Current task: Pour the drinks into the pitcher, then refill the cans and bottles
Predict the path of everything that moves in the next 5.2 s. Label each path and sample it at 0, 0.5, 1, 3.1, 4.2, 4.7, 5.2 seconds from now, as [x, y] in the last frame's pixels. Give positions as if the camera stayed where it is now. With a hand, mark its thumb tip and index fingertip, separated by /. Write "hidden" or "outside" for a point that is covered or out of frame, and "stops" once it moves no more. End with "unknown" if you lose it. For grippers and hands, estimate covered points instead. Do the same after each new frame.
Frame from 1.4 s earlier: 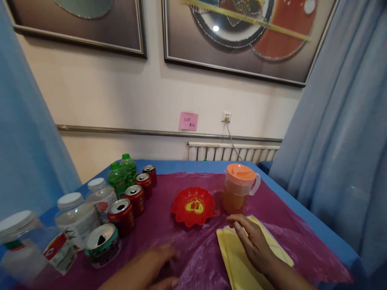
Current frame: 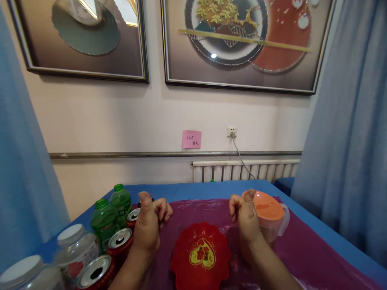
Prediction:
clear pitcher with orange lid: [265, 223] [265, 223] [265, 223] [265, 223] [265, 223] [265, 223] [254, 209]
green drink can: outside outside outside outside [202, 245] [196, 238] [201, 240]
left hand: [142, 193]/[162, 220] [140, 192]/[159, 220] [165, 190]/[167, 221] outside [207, 259]/[202, 229] [203, 248]/[193, 228] [208, 252]/[197, 229]
right hand: [251, 192]/[231, 216] [248, 194]/[229, 218] [237, 196]/[221, 225] outside [205, 271]/[207, 236] [285, 232]/[286, 222] unknown

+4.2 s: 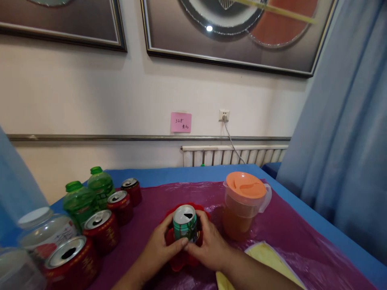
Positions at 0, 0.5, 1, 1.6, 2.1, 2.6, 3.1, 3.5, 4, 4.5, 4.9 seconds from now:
clear pitcher with orange lid: [242, 205] [242, 205] [235, 192] [227, 178] [228, 198] [227, 204] [227, 208] [226, 211] [226, 214] [226, 216] [226, 217]
green drink can: [185, 225] [178, 220] [183, 223] [179, 224] [180, 227] [178, 230] [176, 231] [176, 233] [175, 235] stops
left hand: [186, 237]/[184, 210] [183, 227]/[175, 210] [188, 230]/[179, 210] [184, 235]/[176, 210] [185, 243]/[179, 216] [188, 248]/[183, 218] [187, 247]/[181, 218] [188, 249]/[183, 219] [188, 251]/[184, 220] [189, 253]/[184, 221] [189, 255]/[186, 223]
right hand: [183, 247]/[188, 217] [262, 210]/[264, 201] unknown

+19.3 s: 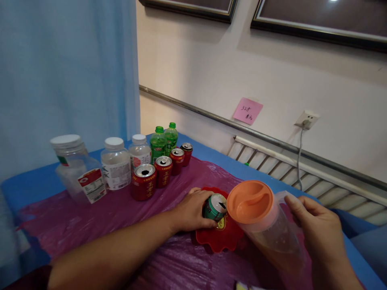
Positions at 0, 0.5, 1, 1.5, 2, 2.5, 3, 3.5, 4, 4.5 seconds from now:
clear pitcher with orange lid: [266, 226] [266, 225] [266, 226] [266, 226] [266, 226] [265, 226] [265, 226] [264, 226] [264, 226] [265, 217]
right hand: [284, 197]/[298, 219] [284, 197]/[298, 219] [285, 197]/[298, 219] [284, 197]/[297, 219] [284, 198]/[297, 219] [283, 197]/[297, 219] [284, 197]/[298, 219] [282, 196]/[296, 219] [282, 197]/[297, 219] [296, 194]/[302, 215]

